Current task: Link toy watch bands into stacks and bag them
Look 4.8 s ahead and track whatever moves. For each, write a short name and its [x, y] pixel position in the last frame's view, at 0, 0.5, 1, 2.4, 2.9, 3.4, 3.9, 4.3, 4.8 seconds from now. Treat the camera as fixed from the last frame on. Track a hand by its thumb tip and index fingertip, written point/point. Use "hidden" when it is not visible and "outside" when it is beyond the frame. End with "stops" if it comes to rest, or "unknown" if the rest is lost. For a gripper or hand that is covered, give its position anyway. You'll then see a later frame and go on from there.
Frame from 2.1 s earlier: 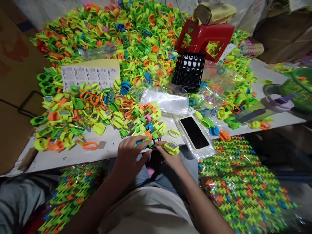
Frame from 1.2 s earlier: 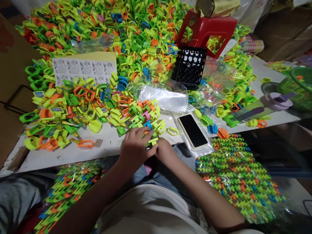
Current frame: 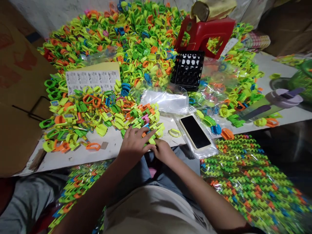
stack of linked toy watch bands on a black rack: [145, 124] [144, 128] [144, 128] [147, 124] [146, 124] [146, 127] [143, 128] [146, 128] [155, 140]
yellow toy watch band: [101, 130] [101, 130] hidden [166, 147] [156, 145] [156, 142] hidden hidden hidden
left hand: [153, 142]/[155, 130] [98, 145]/[97, 137] [101, 129]/[101, 129] [155, 147]/[154, 132] [158, 145]/[157, 128] [146, 140]/[143, 124] [124, 128]/[130, 119] [126, 129]/[129, 119] [138, 139]/[138, 130]
right hand: [151, 145]/[150, 147] [164, 151]/[161, 151] [152, 159]/[148, 161] [160, 147]/[156, 147] [159, 149]/[155, 148] [160, 143]/[157, 141] [156, 124]/[157, 113] [168, 121]/[166, 112] [179, 132]/[175, 122]

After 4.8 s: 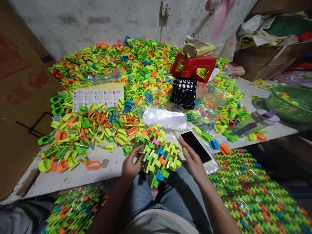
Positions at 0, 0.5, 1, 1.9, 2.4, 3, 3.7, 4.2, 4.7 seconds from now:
stack of linked toy watch bands on a black rack: [158, 156] [151, 157] [150, 157] [159, 154] [151, 146] [152, 150] stops
clear plastic bag: hidden hidden hidden [157, 101] [156, 99] [155, 109] [152, 125] [150, 122] [146, 117]
left hand: [142, 155]/[141, 146] [140, 155]/[143, 148] [139, 153]/[141, 149] [152, 177]/[144, 161] [141, 166]/[141, 163] [141, 171]/[134, 160] [150, 152]/[144, 138] [132, 138]/[131, 129] unknown
right hand: [183, 148]/[178, 138] [149, 155]/[144, 144] unknown

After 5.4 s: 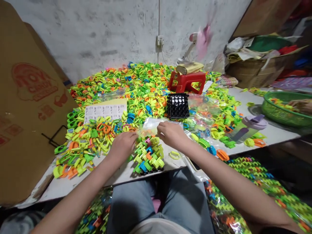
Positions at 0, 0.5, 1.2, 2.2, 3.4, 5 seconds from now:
stack of linked toy watch bands on a black rack: [148, 155] [148, 155] [148, 155] [148, 155] [148, 156] [148, 196]
clear plastic bag: [146, 133] [145, 123] [148, 121] [148, 84] [148, 130] [142, 150]
left hand: [137, 139]/[140, 138] [118, 88]/[116, 93] [149, 121]/[148, 124] [128, 83]/[123, 77] [135, 141]/[137, 138] [139, 167]/[138, 162]
right hand: [158, 134]/[159, 134] [178, 126]/[178, 128] [163, 118]/[179, 122] [167, 84]/[165, 88] [165, 142]/[164, 138] [157, 158]/[156, 153]

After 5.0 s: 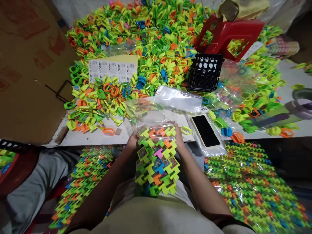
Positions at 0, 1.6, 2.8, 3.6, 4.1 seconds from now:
stack of linked toy watch bands on a black rack: [157, 161] [153, 164] [150, 165] [151, 162] [151, 162]
clear plastic bag: [151, 118] [152, 126] stops
left hand: [148, 134]/[146, 129] [145, 151]/[146, 152] [141, 153]/[144, 154] [141, 152]/[143, 151] unknown
right hand: [166, 128]/[166, 123] [164, 149]/[160, 142] [151, 151]/[141, 144] [151, 150]/[139, 143] [156, 148]/[142, 142]

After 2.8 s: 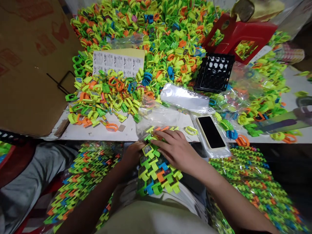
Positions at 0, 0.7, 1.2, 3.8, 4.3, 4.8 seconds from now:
stack of linked toy watch bands on a black rack: [158, 164] [159, 162] [161, 162] [167, 131] hidden hidden
clear plastic bag: [157, 122] [159, 122] [160, 121] [169, 113] hidden hidden
right hand: [159, 149]/[149, 141] [159, 149]/[147, 141] [165, 147]/[150, 140] [164, 149]/[158, 144] unknown

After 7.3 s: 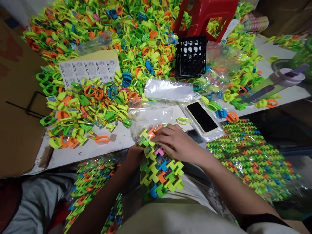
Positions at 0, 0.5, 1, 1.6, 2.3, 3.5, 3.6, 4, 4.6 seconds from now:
stack of linked toy watch bands on a black rack: [160, 162] [160, 162] [161, 138] [164, 132] stops
clear plastic bag: [152, 120] [151, 120] [155, 111] [154, 105] stops
left hand: [147, 150]/[146, 157] [146, 151]/[146, 153] [150, 133]/[150, 134] [155, 125]/[152, 128] [152, 128]/[150, 130] stops
right hand: [159, 143]/[151, 141] [161, 146]/[153, 144] [180, 120]/[172, 116] [154, 111]/[146, 110] [153, 118]/[156, 118] [155, 118]/[156, 120] [154, 117]/[156, 120] [153, 115]/[155, 113] [154, 118]/[156, 118]

